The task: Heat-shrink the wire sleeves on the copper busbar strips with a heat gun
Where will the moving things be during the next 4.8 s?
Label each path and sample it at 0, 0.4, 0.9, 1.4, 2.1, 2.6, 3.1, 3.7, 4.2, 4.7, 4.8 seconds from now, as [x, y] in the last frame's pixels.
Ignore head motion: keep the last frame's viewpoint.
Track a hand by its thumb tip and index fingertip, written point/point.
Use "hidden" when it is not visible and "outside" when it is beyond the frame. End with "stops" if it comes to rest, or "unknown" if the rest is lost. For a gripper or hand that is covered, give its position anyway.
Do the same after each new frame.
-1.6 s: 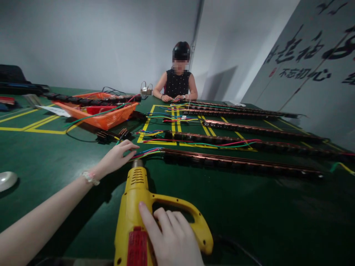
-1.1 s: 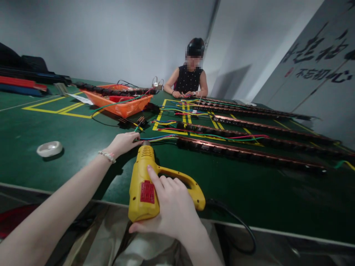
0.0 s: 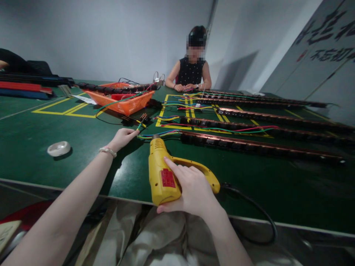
yellow heat gun: [168, 171] [190, 170] [174, 169] [138, 174] [143, 173] [156, 177] [156, 177] [153, 177] [146, 167] [176, 158] [182, 156]
copper busbar strip with colored wires: [250, 147] [252, 146] [252, 146] [250, 146] [249, 146] [248, 146] [239, 135] [240, 135] [245, 136] stops
left hand: [140, 132]/[131, 140] [140, 133]/[134, 141] [139, 130]/[132, 138] [139, 129]/[133, 137] [139, 130]/[133, 138] [141, 133]/[132, 138] [143, 135]/[133, 139] [141, 130]/[135, 138] [140, 128]/[136, 135] stops
right hand: [156, 212]/[166, 158] [177, 205]/[192, 159] [155, 202]/[176, 158] [112, 216]/[139, 159] [121, 218]/[141, 161] [233, 135]/[230, 137] [207, 129]/[217, 128] [147, 157]/[152, 154] [145, 141]/[151, 153] [177, 141]/[182, 146] [181, 140]/[185, 146]

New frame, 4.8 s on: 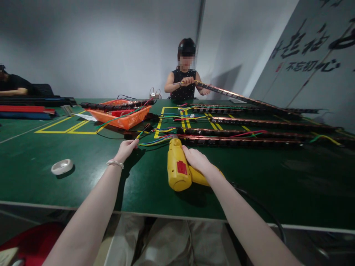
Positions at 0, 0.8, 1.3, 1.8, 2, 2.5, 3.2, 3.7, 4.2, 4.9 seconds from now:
yellow heat gun: [181, 165] [158, 174] [142, 178] [143, 178] [157, 175] [182, 164] [157, 175] [143, 180] [175, 167] [169, 172]
right hand: [178, 149]/[183, 155] [158, 152]/[162, 162] [144, 164]/[149, 168] [150, 172]/[154, 170] [162, 170]/[165, 168] [185, 160]/[188, 161] [159, 170]/[164, 169] [151, 174]/[155, 171] [177, 165]/[180, 165] [170, 168]/[174, 167]

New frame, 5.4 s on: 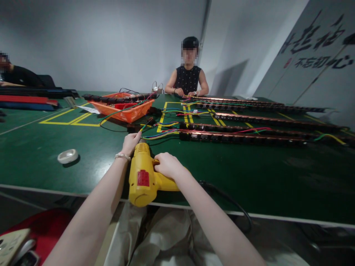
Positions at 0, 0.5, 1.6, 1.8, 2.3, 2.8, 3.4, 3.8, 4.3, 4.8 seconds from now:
yellow heat gun: [145, 173] [155, 171] [171, 167] [159, 172] [150, 175] [167, 167] [187, 157] [172, 167] [149, 173] [149, 174]
right hand: [152, 167]/[156, 166] [160, 165]/[165, 165] [174, 163]/[177, 163] [162, 166]/[166, 166] [155, 168]/[160, 167] [168, 162]/[173, 162] [187, 154]/[190, 155] [174, 162]/[178, 162] [154, 168]/[158, 166] [155, 167]/[159, 166]

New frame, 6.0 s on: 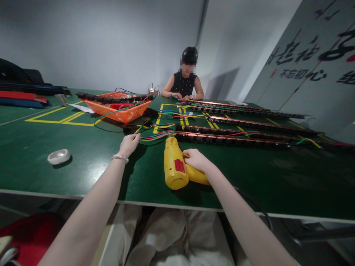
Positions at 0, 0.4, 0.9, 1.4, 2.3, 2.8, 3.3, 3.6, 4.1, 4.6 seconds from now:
yellow heat gun: [178, 163] [158, 172] [146, 175] [163, 164] [160, 171] [144, 175] [163, 165] [179, 158] [175, 162] [146, 176]
right hand: [178, 159]/[181, 159] [161, 166]/[165, 166] [153, 168]/[157, 167] [170, 161]/[173, 160] [165, 166]/[168, 165] [151, 169]/[155, 166] [169, 162]/[171, 160] [182, 156]/[184, 155] [178, 159]/[181, 158] [153, 169]/[157, 168]

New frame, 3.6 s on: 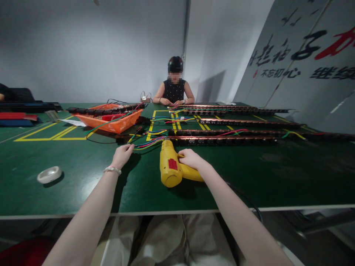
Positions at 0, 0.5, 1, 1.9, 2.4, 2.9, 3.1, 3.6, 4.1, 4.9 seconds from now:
yellow heat gun: [172, 163] [169, 167] [140, 185] [158, 172] [173, 163] [171, 165] [171, 165] [171, 166] [148, 174] [161, 167]
left hand: [134, 145]/[132, 153] [134, 145]/[133, 153] [132, 143]/[133, 151] [135, 145]/[133, 153] [136, 146]/[135, 153] [137, 149]/[137, 148] [136, 149]/[137, 148] [140, 146]/[140, 148] stops
right hand: [175, 161]/[177, 159] [171, 163]/[174, 163] [146, 177]/[151, 175] [160, 169]/[164, 168] [174, 161]/[177, 162] [174, 160]/[178, 161] [175, 160]/[178, 161] [178, 160]/[177, 162] [159, 168]/[157, 168] [170, 164]/[167, 164]

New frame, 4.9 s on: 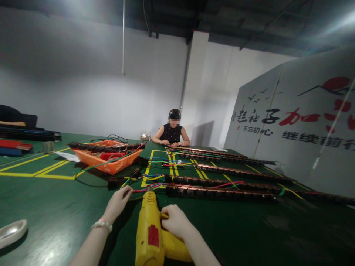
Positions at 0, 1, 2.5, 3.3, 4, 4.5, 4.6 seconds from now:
yellow heat gun: [154, 229] [134, 239] [165, 225] [148, 234] [136, 234] [157, 222] [157, 221]
right hand: [165, 224]/[161, 224] [147, 228]/[144, 226] [168, 218]/[173, 219] [155, 224]/[155, 222] [142, 225]/[146, 223] [158, 216]/[159, 214] [159, 215]/[160, 213]

